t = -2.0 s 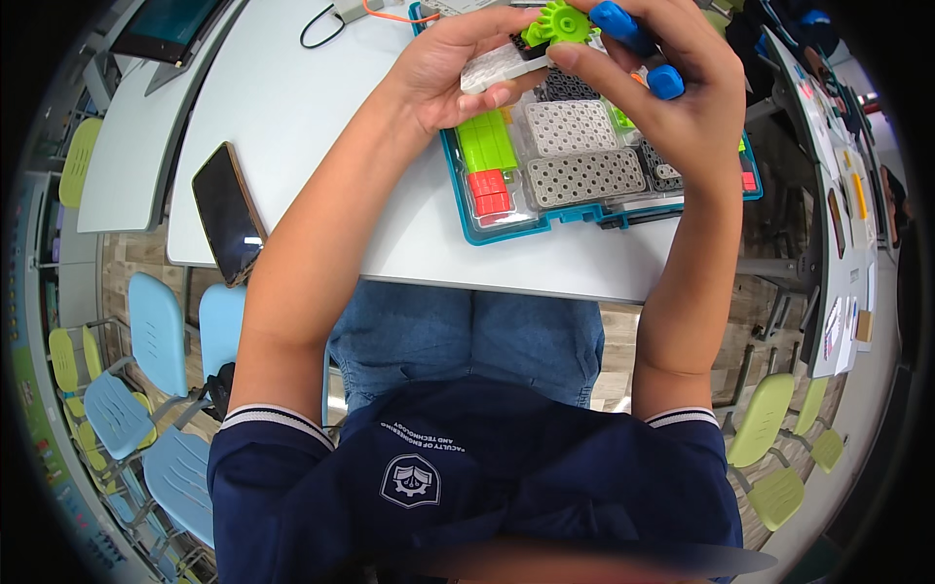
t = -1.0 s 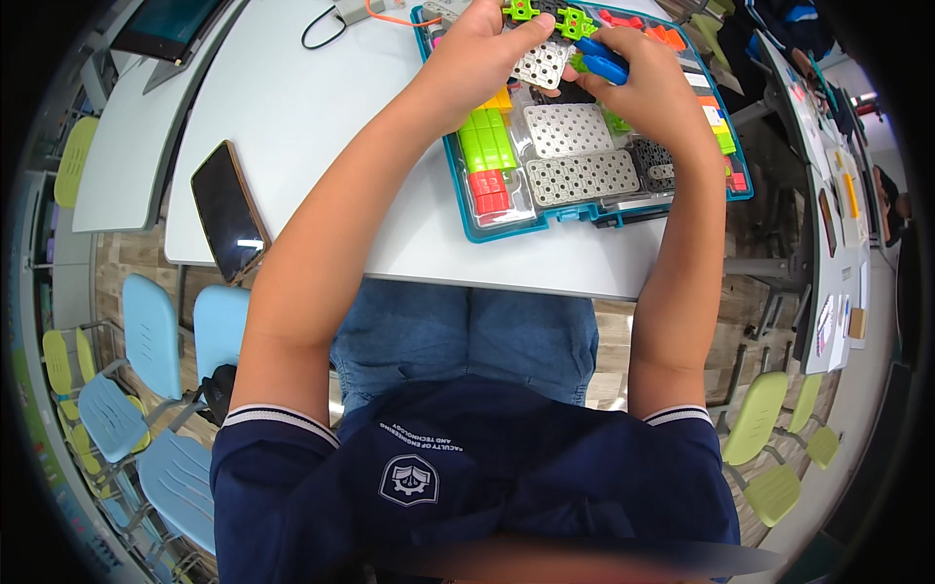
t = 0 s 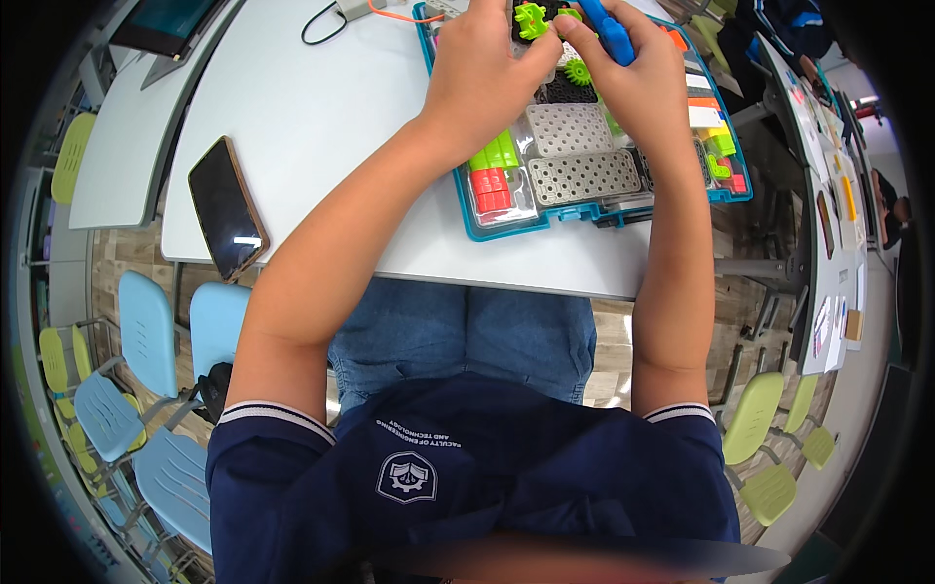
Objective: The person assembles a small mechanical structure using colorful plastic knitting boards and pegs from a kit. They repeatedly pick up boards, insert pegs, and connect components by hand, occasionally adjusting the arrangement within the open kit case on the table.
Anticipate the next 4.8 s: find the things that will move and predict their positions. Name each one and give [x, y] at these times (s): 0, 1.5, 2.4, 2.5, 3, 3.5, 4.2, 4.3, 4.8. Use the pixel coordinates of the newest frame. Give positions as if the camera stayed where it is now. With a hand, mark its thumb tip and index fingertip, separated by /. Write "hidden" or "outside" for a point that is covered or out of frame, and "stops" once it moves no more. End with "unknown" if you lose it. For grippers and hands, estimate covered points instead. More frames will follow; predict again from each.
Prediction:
blue-handled grey pliers: [609, 32] [639, 74] [646, 76] [639, 77] [628, 77] [673, 44] [622, 68] [622, 67] [633, 62]
joined white and black perforated boards: [555, 44] [540, 48] [544, 57] [546, 58] [546, 68] [534, 40] stops
green gear with bracket: [568, 18] [617, 93] [614, 94] [613, 96] [614, 100] [613, 97] stops
green gear with bracket: [530, 19] [512, 17] [522, 22] [525, 23] [534, 27] [557, 30] stops
left hand: [548, 31]/[529, 2] [534, 19]/outside [541, 33]/[529, 3] [546, 33]/[533, 4] [560, 41]/[544, 12] [568, 50]/[559, 22] [562, 42]/[549, 16] stops
right hand: [561, 26]/[594, 36] [616, 108]/[619, 79] [621, 96]/[620, 71] [621, 96]/[621, 73] [622, 95]/[608, 72] [628, 37]/[637, 28] [630, 87]/[601, 45] [625, 81]/[601, 41] [629, 80]/[617, 53]

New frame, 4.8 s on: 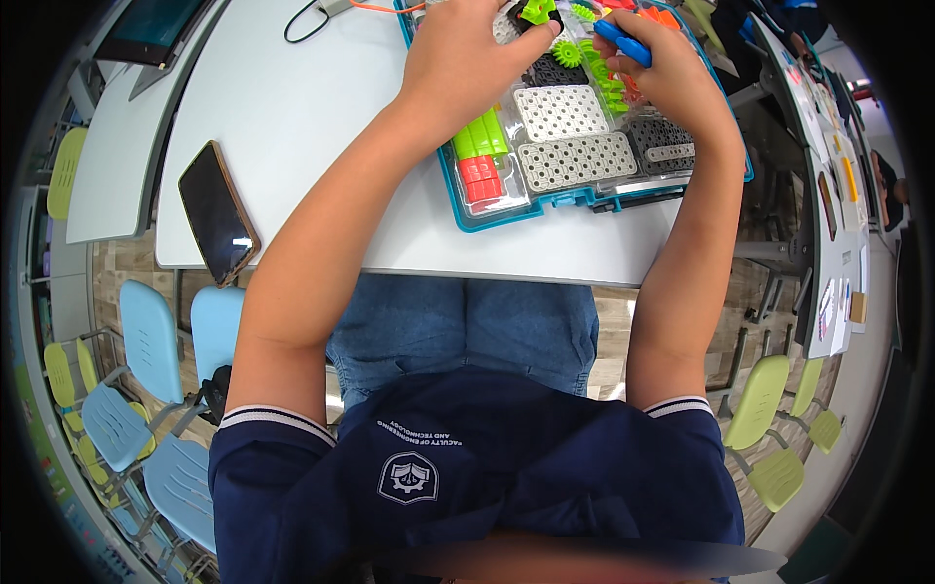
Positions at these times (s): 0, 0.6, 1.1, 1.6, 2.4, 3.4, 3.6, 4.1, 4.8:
blue-handled grey pliers: [624, 42] [612, 35] [625, 51] [673, 24] [687, 35] [660, 53] [681, 61] [682, 66] [705, 44]
joined white and black perforated boards: [514, 20] [508, 29] [505, 33] hidden hidden hidden hidden [469, 48] [469, 48]
green gear with bracket: [603, 72] [585, 50] [587, 50] [589, 19] [584, 39] [573, 71] [597, 78] [606, 76] [543, 7]
green gear with bracket: [538, 10] [524, 17] [499, 16] hidden hidden hidden hidden [493, 20] [493, 20]
left hand: [546, 27]/[530, 5] [526, 39]/[497, 16] [518, 32]/outside [564, 32]/[557, 16] [570, 50]/[579, 19] [563, 89]/[577, 58] [590, 100]/[599, 60] [628, 106]/[612, 84] [564, 30]/[559, 8]
right hand: [621, 60]/[607, 34] [622, 52]/[599, 13] [617, 74]/[601, 43] [613, 32]/[623, 10] [766, 1]/outside outside/[672, 10] [780, 22]/[725, 36] [767, 17]/[736, 52] [781, 10]/[759, 39]

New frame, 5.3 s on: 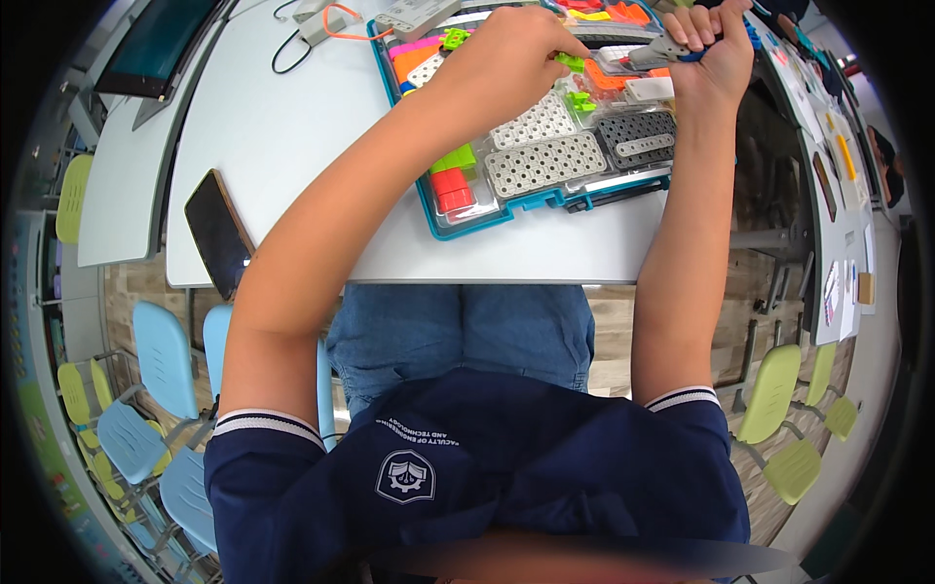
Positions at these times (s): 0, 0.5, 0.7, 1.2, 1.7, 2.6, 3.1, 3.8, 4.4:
blue-handled grey pliers: [673, 51] [672, 49] [672, 48] [669, 48] [660, 48] [703, 56] [656, 54] [568, 69] [576, 53]
joined white and black perforated boards: [432, 64] [432, 64] [432, 64] [432, 64] [468, 77] [460, 60] [487, 34] [446, 29] [490, 52]
green gear with bracket: [570, 61] [575, 73] [574, 77] [572, 90] stops
small red peg: [624, 61] [620, 59] [620, 59] [614, 62] [607, 66] [608, 69] [609, 70] [536, 116] [542, 98]
left hand: [564, 69]/[576, 52] [569, 81]/[555, 64] [569, 82]/[557, 66] [467, 18]/[455, 3] [457, 57]/[457, 31] [446, 38]/[438, 21] [448, 12]/outside outside [461, 27]/[468, 2]
right hand: outside/[721, 37] outside/[718, 30] outside/[717, 30] outside/[715, 30] outside/[710, 27] [785, 24]/[757, 52] outside/[686, 19] outside/[554, 13] outside

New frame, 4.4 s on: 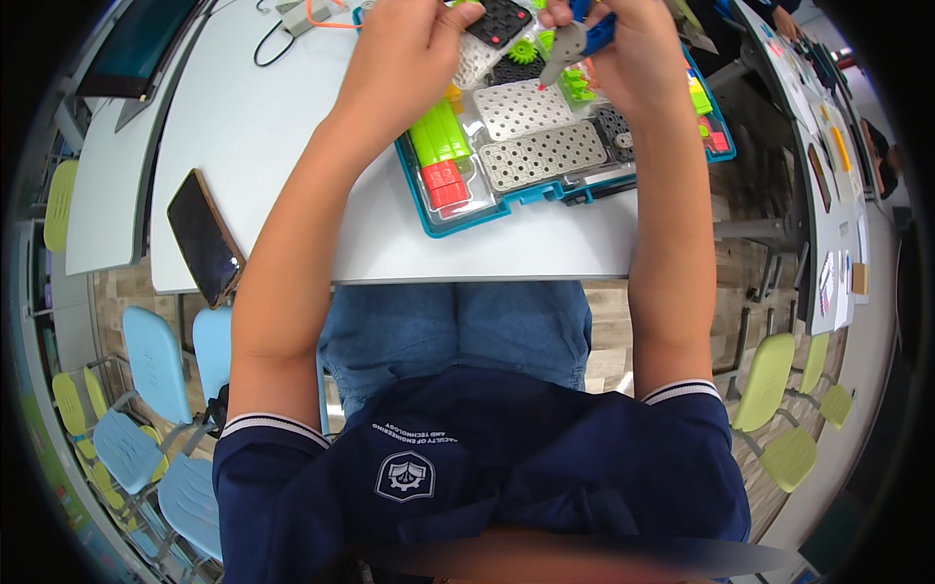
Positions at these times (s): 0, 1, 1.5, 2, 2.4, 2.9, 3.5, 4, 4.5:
blue-handled grey pliers: [577, 39] [623, 17] [606, 22] [611, 23] [600, 21] [585, 21] [620, 22] [640, 18] [556, 19]
joined white and black perforated boards: [485, 38] [521, 67] [523, 65] [522, 62] [498, 48] [504, 50] [534, 49] [500, 45] [469, 29]
green gear with bracket: hidden [515, 19] [519, 17] [511, 20] [512, 21] [513, 23] [552, 55] [525, 13] [519, 5]
small red peg: [541, 86] hidden hidden hidden hidden [525, 59] [527, 92] stops
left hand: [454, 12]/outside [524, 64]/[479, 18] [529, 58]/[498, 22] [525, 65]/[513, 34] [497, 48]/[505, 24] [525, 74]/[513, 56] [515, 85]/[521, 74] [511, 51]/[500, 33] [493, 25]/outside
right hand: outside outside outside outside outside outside outside outside [491, 17]/outside

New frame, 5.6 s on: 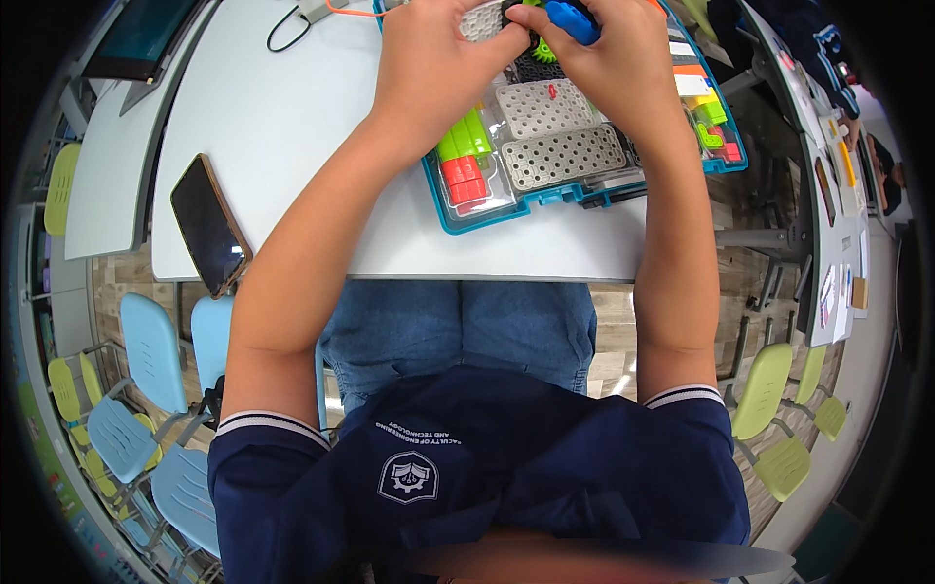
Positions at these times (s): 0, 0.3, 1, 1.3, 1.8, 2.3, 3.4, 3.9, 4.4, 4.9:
blue-handled grey pliers: [571, 20] [569, 19] [593, 13] [605, 14] [653, 11] [659, 20] [684, 30] [680, 29] [692, 25] [646, 17]
joined white and black perforated boards: [495, 20] [494, 21] [485, 23] [492, 62] stops
green gear with bracket: [532, 3] [529, 3] hidden hidden hidden [537, 14] hidden hidden hidden [562, 45]
left hand: [517, 26]/[506, 0] [518, 28]/[511, 3] [491, 22]/[484, 8] [495, 37]/[474, 19] outside/[539, 3] outside/[539, 12] [516, 12]/[505, 6] [513, 11]/[508, 11] [517, 7]/[513, 8] [550, 23]/[557, 26]
right hand: [516, 12]/outside [517, 14]/outside [534, 14]/outside [546, 14]/outside outside [530, 1]/outside [556, 6]/outside [546, 9]/outside outside outside

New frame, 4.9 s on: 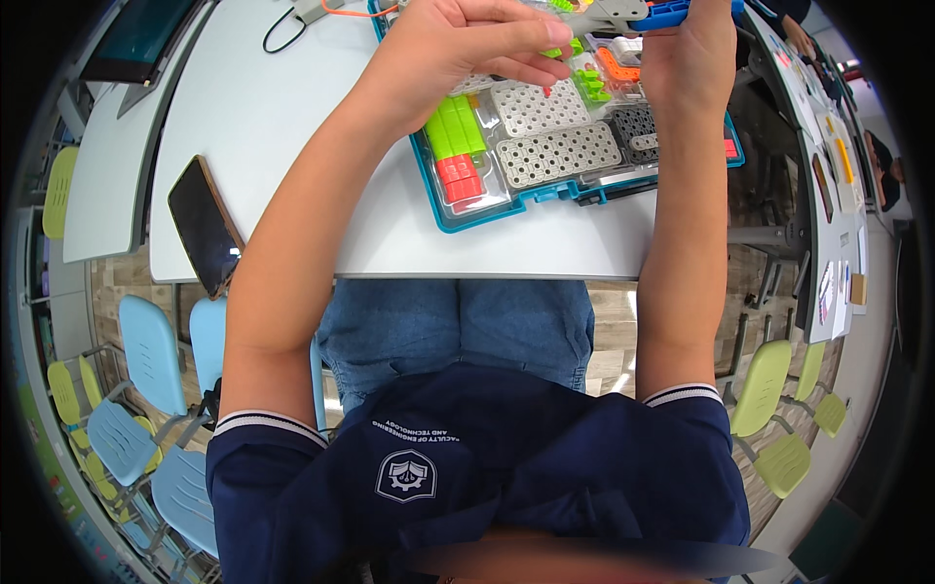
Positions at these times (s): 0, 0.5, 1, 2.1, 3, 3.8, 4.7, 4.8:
blue-handled grey pliers: [640, 15] [681, 19] [657, 24] [686, 22] [678, 20] hidden [660, 22] [656, 22]
green gear with bracket: [557, 44] [537, 46] [513, 36] [527, 102] [525, 21] hidden [578, 68] [578, 68]
small red peg: hidden hidden [581, 49] [557, 112] stops
left hand: [544, 21]/[551, 24] [522, 25]/[528, 34] [553, 34]/[545, 34] [551, 118]/[538, 98] [522, 32]/[519, 17] [565, 45]/[572, 45] [494, 101]/[486, 32] [493, 98]/[481, 30]
right hand: outside outside/[732, 5] outside outside outside outside outside outside

